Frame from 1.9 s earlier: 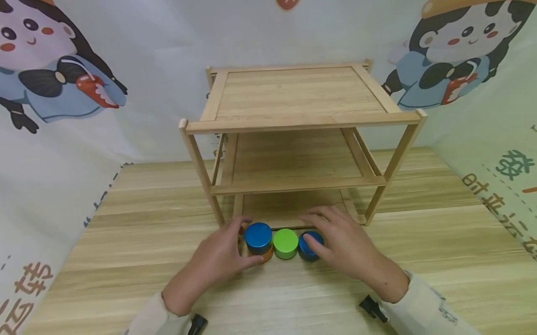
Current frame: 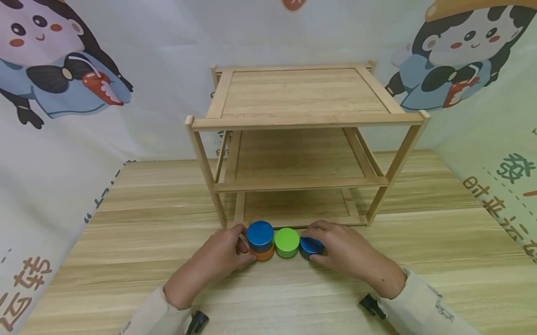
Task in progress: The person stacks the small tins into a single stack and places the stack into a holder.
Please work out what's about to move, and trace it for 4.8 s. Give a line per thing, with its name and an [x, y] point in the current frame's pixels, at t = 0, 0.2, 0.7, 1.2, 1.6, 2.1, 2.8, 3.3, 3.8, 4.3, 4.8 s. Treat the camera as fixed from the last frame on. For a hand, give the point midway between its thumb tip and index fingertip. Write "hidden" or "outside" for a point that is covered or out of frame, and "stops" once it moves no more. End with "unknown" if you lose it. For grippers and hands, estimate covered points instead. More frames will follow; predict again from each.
blue round tin: [311, 245] [311, 245] [312, 245] [313, 246] [314, 246] [314, 245] [312, 241] [310, 239] [308, 236] [298, 232] [286, 225]
right hand: [298, 242] [297, 241] [297, 242] [298, 243] [299, 242] [299, 242] [296, 239] [295, 238] [292, 236] [284, 231] [271, 226]

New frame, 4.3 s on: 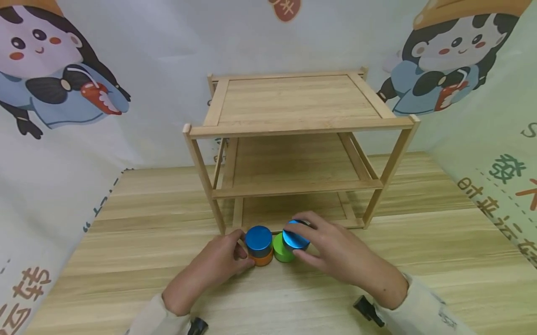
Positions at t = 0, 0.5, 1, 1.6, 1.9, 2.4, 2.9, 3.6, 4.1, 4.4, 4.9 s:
blue round tin: [296, 235] [284, 229] [276, 227] [268, 227] [265, 226] [261, 228] stops
right hand: [282, 235] [269, 230] [261, 227] [254, 227] [251, 227] [249, 229] [246, 231] [247, 230] [263, 226] [267, 229] [272, 234]

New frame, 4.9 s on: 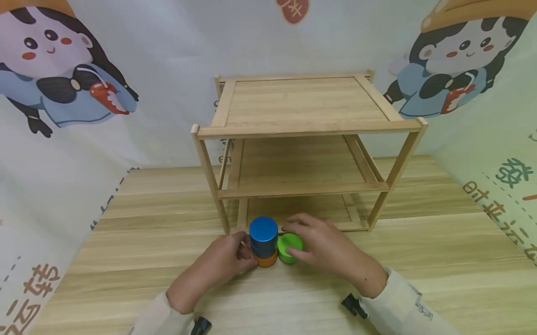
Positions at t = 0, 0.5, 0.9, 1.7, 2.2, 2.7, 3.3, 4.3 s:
right hand: [277, 235] [277, 241] [277, 243] [278, 247] [278, 247] [280, 246] [282, 243] [283, 238]

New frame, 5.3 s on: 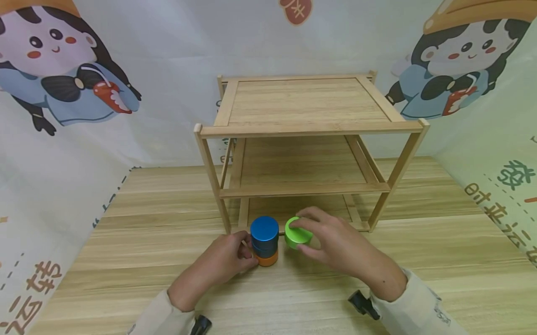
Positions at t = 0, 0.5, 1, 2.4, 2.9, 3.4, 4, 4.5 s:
green round tin: [298, 233] [299, 231] [298, 230] [276, 221] [269, 220] [266, 221] stops
right hand: [286, 233] [286, 231] [285, 231] [264, 223] [258, 223] [255, 222] [253, 222] [261, 219]

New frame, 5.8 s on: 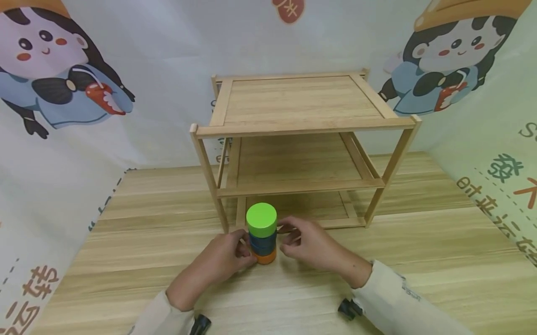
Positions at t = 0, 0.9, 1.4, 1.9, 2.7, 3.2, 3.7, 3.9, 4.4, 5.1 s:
orange round tin: [265, 258] [265, 258] [264, 257] [265, 256] [271, 254] [273, 256] [274, 259] [275, 259] [276, 259] [277, 252]
blue round tin: [264, 249] [264, 249] [264, 248] [267, 248] [273, 246] [275, 247] [277, 250] [277, 250] [277, 249] [277, 243]
blue round tin: [263, 239] [263, 239] [263, 239] [267, 239] [272, 235] [274, 238] [277, 240] [277, 241] [279, 240] [278, 232]
green round tin: [262, 220] [262, 220] [261, 219] [266, 219] [271, 214] [270, 217] [270, 215] [270, 216] [270, 214] [268, 206]
left hand: [249, 248] [250, 244] [250, 243] [251, 240] [255, 225] [258, 219] [262, 221] [261, 221] [261, 218] [258, 211]
right hand: [271, 232] [260, 239] [257, 241] [257, 240] [262, 237] [265, 240] [265, 242] [265, 243] [267, 243] [269, 237]

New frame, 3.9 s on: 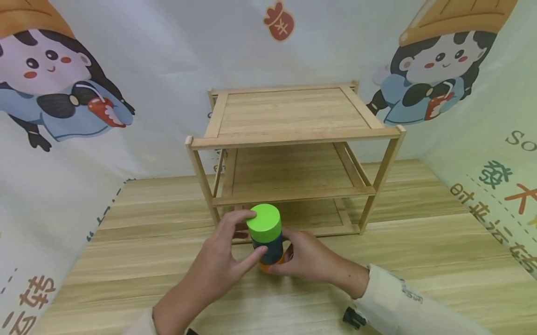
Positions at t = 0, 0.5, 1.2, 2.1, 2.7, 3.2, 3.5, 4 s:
orange round tin: [269, 266] [270, 266] [270, 258] [268, 239] [273, 215] [276, 186] [279, 167] hidden
blue round tin: [271, 257] [271, 256] [271, 249] [268, 226] [272, 198] [275, 166] [278, 143] hidden
blue round tin: [268, 246] [269, 244] [268, 236] [265, 207] [270, 178] [272, 138] [275, 113] hidden
green round tin: [263, 222] [263, 221] [261, 212] [257, 181] [260, 146] [266, 101] [270, 75] hidden
left hand: [255, 227] [255, 225] [252, 218] [247, 189] [250, 156] [256, 114] [261, 91] unknown
right hand: [261, 250] [262, 250] [263, 244] [260, 225] [265, 203] [267, 172] [270, 153] unknown

